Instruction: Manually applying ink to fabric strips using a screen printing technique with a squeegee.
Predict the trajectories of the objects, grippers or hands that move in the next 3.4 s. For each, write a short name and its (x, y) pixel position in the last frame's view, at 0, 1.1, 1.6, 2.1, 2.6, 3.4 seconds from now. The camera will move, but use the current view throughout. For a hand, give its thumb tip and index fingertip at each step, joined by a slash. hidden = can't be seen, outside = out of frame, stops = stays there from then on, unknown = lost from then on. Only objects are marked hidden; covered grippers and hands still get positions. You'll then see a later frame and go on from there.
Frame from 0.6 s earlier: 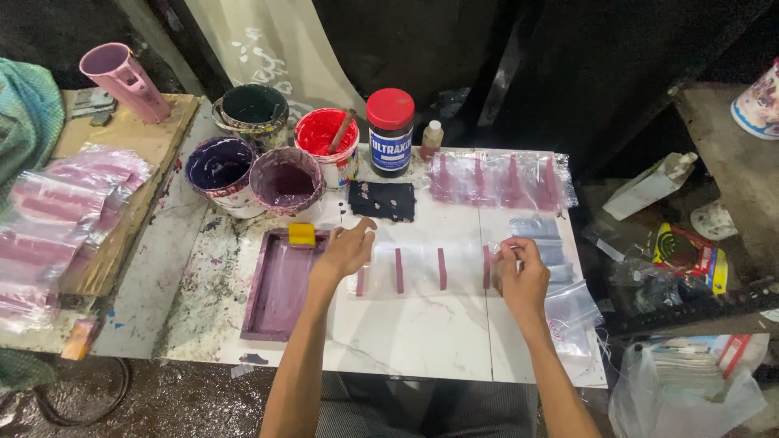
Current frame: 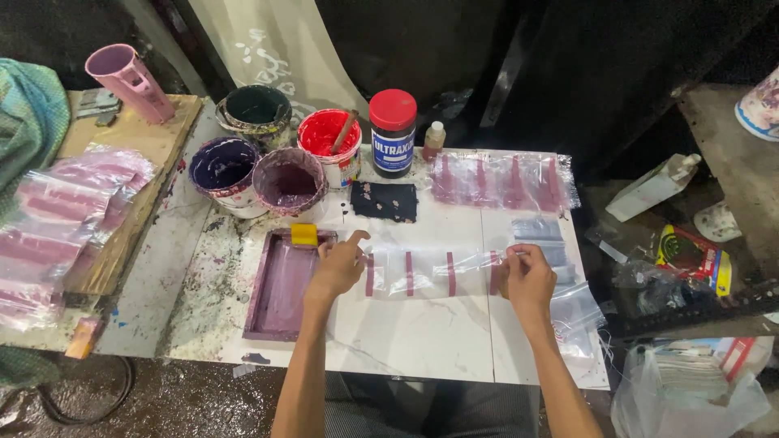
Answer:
clear plastic strip with purple stripes: (432, 273) (434, 273) (479, 213) (505, 173) (513, 174) (513, 174)
left hand: (361, 262)/(368, 241) (366, 267)/(361, 242) (408, 201)/(397, 179) (436, 159)/(428, 149) (429, 196)/(420, 186) (443, 195)/(435, 186)
right hand: (513, 253)/(512, 252) (505, 270)/(502, 264) (554, 221)/(548, 210) (568, 180)/(567, 167) (515, 222)/(513, 214) (492, 242)/(487, 233)

